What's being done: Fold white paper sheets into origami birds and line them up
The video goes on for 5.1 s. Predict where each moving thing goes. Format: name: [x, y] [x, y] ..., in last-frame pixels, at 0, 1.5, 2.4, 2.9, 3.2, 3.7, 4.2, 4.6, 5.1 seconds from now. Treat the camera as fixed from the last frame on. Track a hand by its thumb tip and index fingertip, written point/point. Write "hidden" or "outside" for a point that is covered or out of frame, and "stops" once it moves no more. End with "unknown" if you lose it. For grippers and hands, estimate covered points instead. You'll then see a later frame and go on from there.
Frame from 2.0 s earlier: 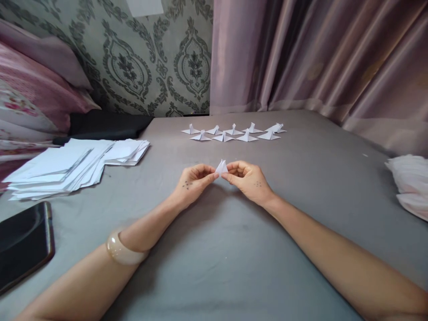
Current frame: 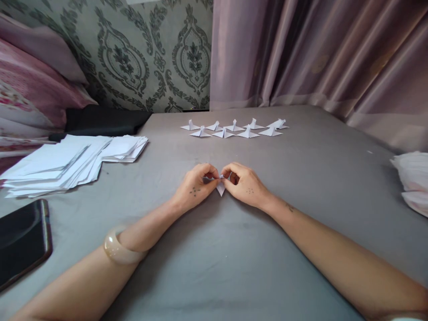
left hand: [218, 179]/[217, 179] [216, 180]/[217, 178] [218, 178]/[214, 182] [210, 181]/[218, 179] [207, 180]/[215, 168] [227, 182]/[219, 178] [227, 182]/[227, 183] [220, 182]/[223, 168] [199, 173]/[212, 160]
right hand: [225, 180]/[223, 178] [226, 183]/[221, 181] [225, 179]/[226, 181] [233, 186]/[225, 182] [241, 171]/[238, 167] [238, 175]/[232, 170] [237, 173]/[230, 170] [231, 181]/[226, 175] [228, 179]/[227, 181]

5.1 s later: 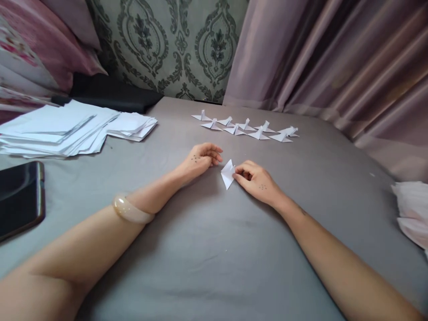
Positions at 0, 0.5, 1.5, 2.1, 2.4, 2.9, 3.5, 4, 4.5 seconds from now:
left hand: [207, 165]/[222, 154] [227, 171]/[226, 172] [228, 171]/[230, 173] [230, 171]/[231, 174] [231, 171]/[229, 175] [231, 171]/[230, 175] [231, 172]/[230, 176] [233, 171]/[231, 176] [228, 167]/[229, 172]
right hand: [236, 176]/[234, 178] [236, 175]/[236, 173] [234, 168]/[234, 176] [231, 167]/[234, 175] [230, 167]/[237, 175] [232, 172]/[237, 176] [232, 172]/[238, 175] [235, 172]/[241, 176] [237, 166]/[240, 173]

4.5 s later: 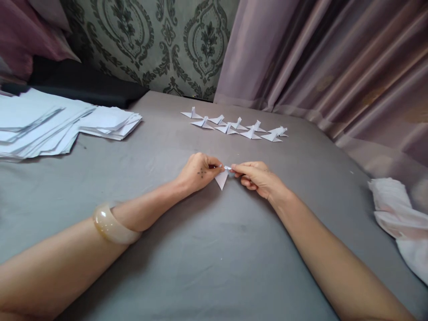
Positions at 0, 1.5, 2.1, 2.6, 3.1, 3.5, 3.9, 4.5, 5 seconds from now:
left hand: [222, 168]/[223, 173] [218, 171]/[217, 156] [222, 170]/[222, 169] [223, 168]/[224, 170] [224, 170]/[225, 174] stops
right hand: [231, 167]/[234, 174] [226, 173]/[223, 175] [229, 173]/[227, 171] [229, 173]/[226, 171] [227, 167]/[225, 170] [224, 163]/[224, 171] [228, 165]/[228, 173] [227, 171]/[230, 174] [229, 171]/[233, 176]

